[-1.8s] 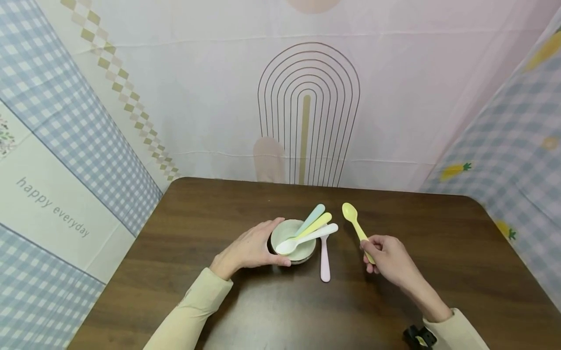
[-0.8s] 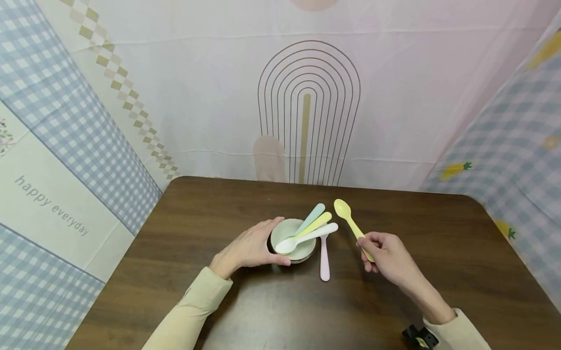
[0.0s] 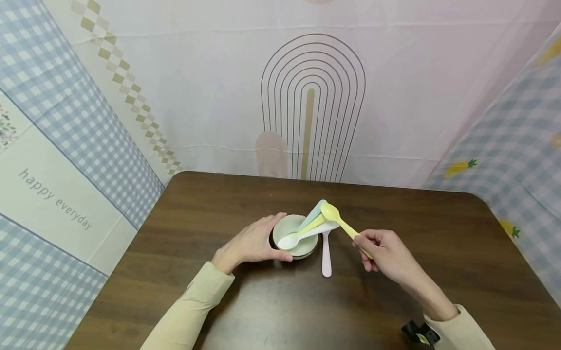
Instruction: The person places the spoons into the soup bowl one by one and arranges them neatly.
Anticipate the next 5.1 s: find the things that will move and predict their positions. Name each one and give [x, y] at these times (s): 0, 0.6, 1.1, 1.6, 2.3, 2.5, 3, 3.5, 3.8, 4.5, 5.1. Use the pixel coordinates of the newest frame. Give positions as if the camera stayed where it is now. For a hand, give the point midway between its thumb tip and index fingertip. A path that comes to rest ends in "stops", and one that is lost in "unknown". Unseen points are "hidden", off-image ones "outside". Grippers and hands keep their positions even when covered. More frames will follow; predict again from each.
yellow plastic spoon: [347, 229] [338, 231] [335, 234] [332, 236] [327, 237] [326, 238] [322, 239] [316, 241] [313, 241] [311, 240] [310, 237]
right hand: [355, 242] [349, 245] [345, 246] [343, 247] [338, 246] [338, 247] [334, 247] [328, 247] [325, 247] [323, 247] [325, 241]

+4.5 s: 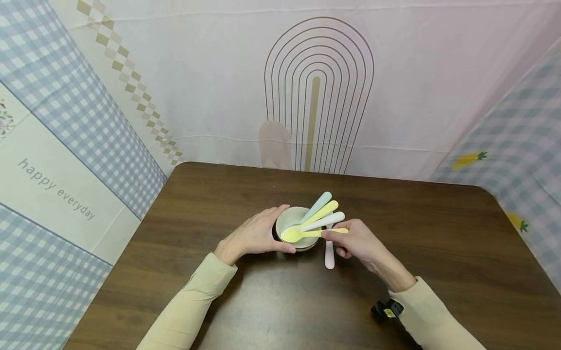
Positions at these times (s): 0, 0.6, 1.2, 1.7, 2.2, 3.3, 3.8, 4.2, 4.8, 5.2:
right hand: [327, 241] [329, 235] [330, 235] [330, 231] [329, 235] [335, 242] [336, 244] [336, 247] stops

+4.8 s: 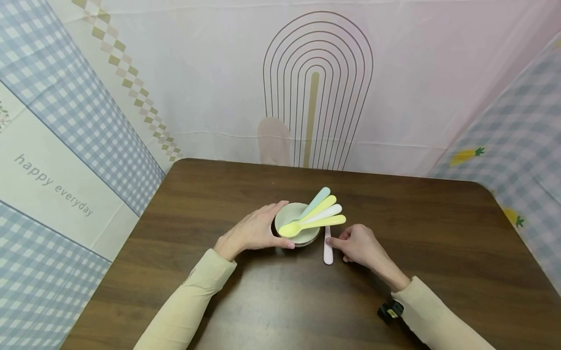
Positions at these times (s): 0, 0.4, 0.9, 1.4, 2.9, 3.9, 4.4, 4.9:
pink plastic spoon: [328, 236] [328, 236] [328, 236] [328, 237] [338, 232] [348, 228] [356, 224] [365, 217]
right hand: [334, 246] [334, 247] [333, 247] [330, 249] [338, 243] [349, 236] [360, 230] [371, 224]

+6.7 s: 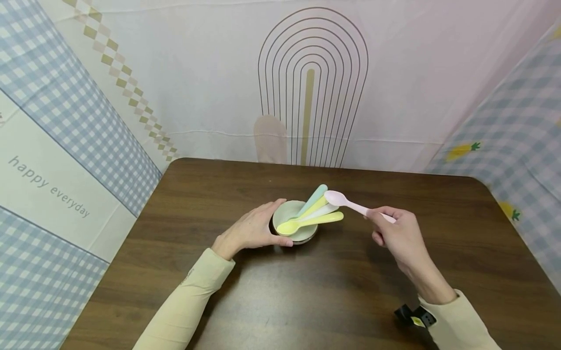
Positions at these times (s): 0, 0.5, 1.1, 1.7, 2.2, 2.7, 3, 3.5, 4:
pink plastic spoon: [359, 208] [348, 214] [329, 224] [320, 228] [313, 229] [310, 229] stops
right hand: [367, 214] [358, 220] [339, 229] [329, 233] [322, 234] [319, 234] [324, 233] [333, 227] [334, 224]

